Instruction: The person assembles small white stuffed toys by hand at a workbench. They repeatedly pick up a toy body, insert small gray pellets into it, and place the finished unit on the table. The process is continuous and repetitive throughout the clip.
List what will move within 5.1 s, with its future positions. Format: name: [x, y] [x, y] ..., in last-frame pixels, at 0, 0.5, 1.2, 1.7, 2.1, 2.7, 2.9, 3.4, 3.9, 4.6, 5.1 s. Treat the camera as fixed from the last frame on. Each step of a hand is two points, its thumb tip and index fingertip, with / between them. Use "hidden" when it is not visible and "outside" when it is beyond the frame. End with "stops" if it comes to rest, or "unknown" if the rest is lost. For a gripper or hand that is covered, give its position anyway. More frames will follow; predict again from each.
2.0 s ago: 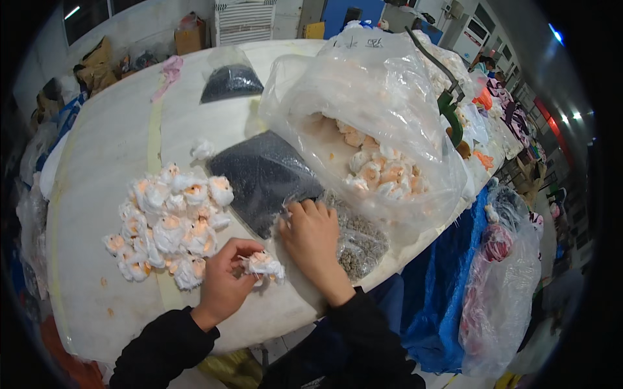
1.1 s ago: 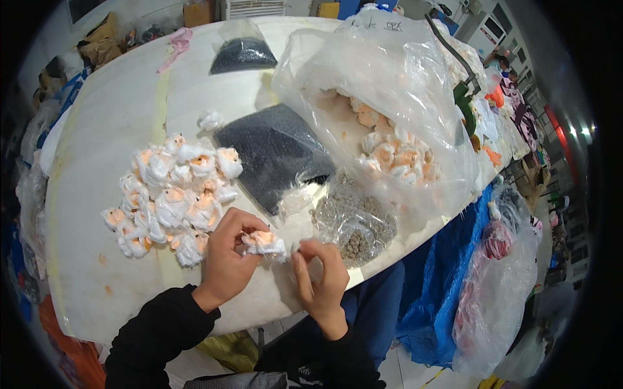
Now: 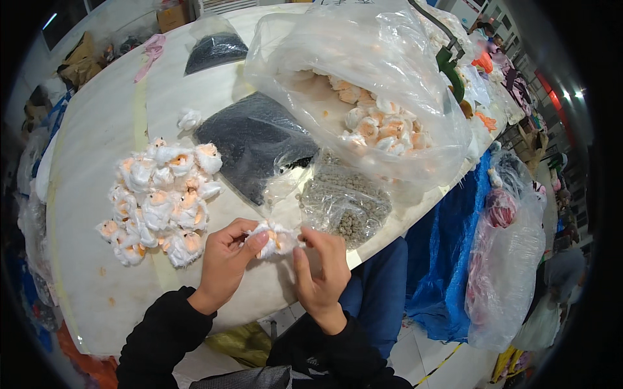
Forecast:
small white and peach plush toy: [274, 240] [269, 242] [278, 246] [275, 246] [274, 249] [281, 253] [288, 256] [290, 257] hidden hidden hidden
tiny black toy eye pin: hidden [284, 252] [300, 253] [287, 258] [284, 258] hidden hidden hidden hidden hidden hidden
left hand: [265, 237]/[269, 235] [264, 247]/[269, 238] [274, 252]/[265, 244] [272, 251]/[264, 240] [275, 253]/[267, 245] [272, 263]/[274, 252] [272, 265]/[276, 256] [271, 264]/[278, 253] [176, 194]/[174, 168] [251, 236]/[248, 221] [268, 249]/[270, 226]
right hand: [294, 249]/[300, 234] [283, 259]/[287, 246] [299, 259]/[301, 247] [287, 266]/[291, 255] [283, 265]/[289, 256] [279, 261]/[290, 230] [289, 264]/[290, 236] [289, 258]/[296, 251] [363, 138]/[373, 119] [340, 120]/[346, 118] [330, 121]/[333, 112]

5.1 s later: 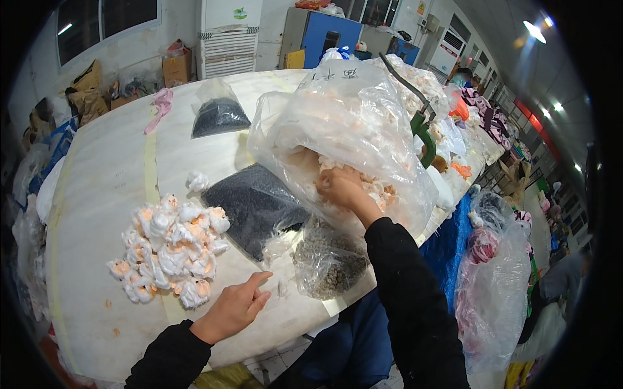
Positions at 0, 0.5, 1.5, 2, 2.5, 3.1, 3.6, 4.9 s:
small white and peach plush toy: hidden [315, 170] [233, 281] [255, 286] [261, 290] [265, 292] [265, 294] [253, 291]
left hand: [269, 297]/[269, 278] [271, 299]/[269, 275] [244, 283]/[247, 269] [256, 291]/[253, 284] [259, 284]/[264, 284] [264, 289]/[268, 289] [262, 288]/[270, 288] [255, 287]/[259, 284]
right hand: [320, 188]/[323, 180] [326, 171]/[329, 175] [283, 238]/[285, 235] [267, 296]/[273, 285] [271, 303]/[273, 294] [273, 299]/[278, 294] [272, 303]/[277, 296] [257, 292]/[262, 277]

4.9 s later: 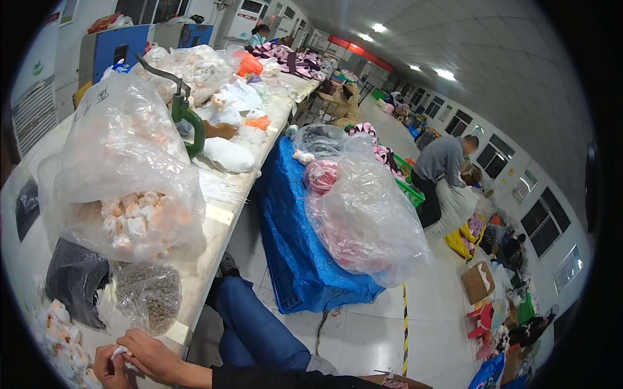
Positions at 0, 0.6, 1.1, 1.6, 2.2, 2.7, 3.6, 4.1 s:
small white and peach plush toy: [123, 356] [121, 355] [122, 357] [119, 356] [119, 357] [119, 358] [109, 359] [106, 355]
left hand: [118, 353]/[122, 348] [117, 353]/[120, 350] [124, 358]/[127, 354] [117, 356]/[118, 352] [116, 355]/[113, 347] [117, 357]/[114, 350] [108, 356]/[105, 344] [111, 357]/[104, 343]
right hand: [128, 355]/[120, 340] [127, 359]/[127, 347] [133, 361]/[129, 348] [131, 365]/[130, 354] [129, 364]/[124, 349] [127, 304]/[122, 295] [98, 292]/[94, 282] [92, 291]/[93, 283]

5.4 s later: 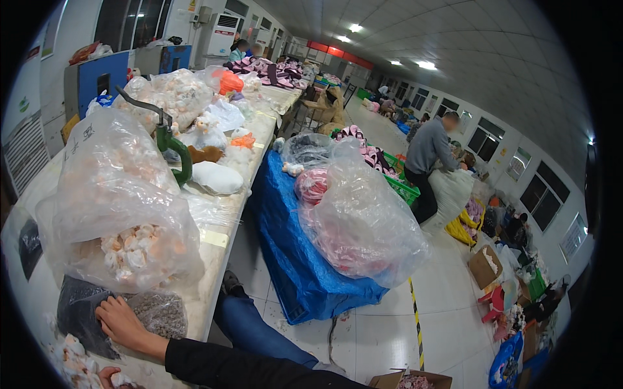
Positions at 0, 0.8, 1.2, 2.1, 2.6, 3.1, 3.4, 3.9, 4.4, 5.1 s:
small white and peach plush toy: [122, 380] [125, 379] [127, 386] [144, 377] [146, 379] [145, 378] [146, 377] [144, 376] [161, 381] [156, 378]
left hand: [127, 386]/[118, 369] [129, 385]/[121, 369] [133, 386]/[124, 375] [138, 378]/[142, 372] [144, 380]/[146, 374] [142, 380]/[145, 372] [145, 380]/[145, 372] [149, 383]/[141, 373] outside/[153, 381] outside/[146, 375]
right hand: [104, 322]/[103, 317] [107, 331]/[105, 323] [143, 387]/[136, 373] [159, 380]/[150, 371] [159, 385]/[154, 377] [160, 386]/[154, 378] [160, 385]/[153, 377] [157, 380]/[143, 366] [170, 381]/[148, 370] [160, 380]/[149, 373]

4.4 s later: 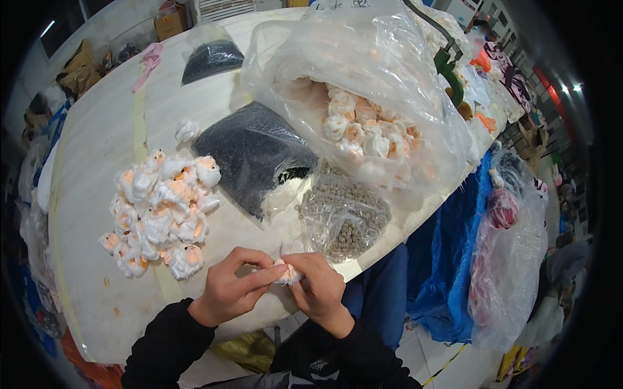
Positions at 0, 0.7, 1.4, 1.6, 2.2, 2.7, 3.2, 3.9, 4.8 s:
small white and peach plush toy: [287, 273] [285, 267] [285, 277] [285, 279] [286, 289] [292, 290] [286, 290] [290, 288] [283, 289]
left hand: [266, 277]/[283, 271] [266, 275]/[282, 261] [264, 283]/[282, 271] [266, 284]/[285, 272] [269, 289]/[287, 284] [274, 296]/[292, 291] [276, 293]/[293, 286] stops
right hand: [291, 277]/[285, 254] [282, 270]/[281, 257] [290, 277]/[285, 253] [288, 278]/[284, 255] [286, 286]/[282, 262] [290, 284]/[291, 264] [287, 295]/[288, 273] [289, 282]/[289, 262] [284, 292]/[287, 275]

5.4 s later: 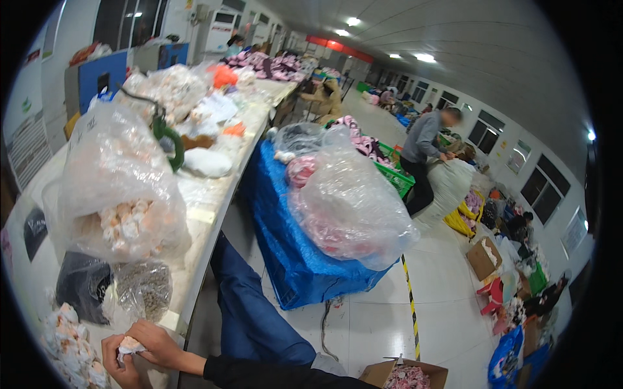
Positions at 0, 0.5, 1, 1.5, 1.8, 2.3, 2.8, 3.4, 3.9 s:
small white and peach plush toy: [130, 346] [123, 339] [127, 351] [146, 352] [149, 355] [150, 351] [147, 347] hidden hidden
left hand: [127, 351]/[124, 338] [123, 342]/[120, 335] [126, 349]/[122, 347] [146, 359]/[138, 344] [148, 359]/[143, 347] [145, 360]/[139, 344] [144, 359]/[136, 343] [70, 345]/[53, 325] [68, 341]/[53, 325]
right hand: [139, 347]/[131, 335] [133, 338]/[125, 329] [132, 349]/[130, 344] [152, 351]/[137, 337] [159, 352]/[139, 339] [152, 351]/[144, 343] [151, 350]/[143, 342] [111, 296]/[110, 289] [103, 295]/[102, 292]

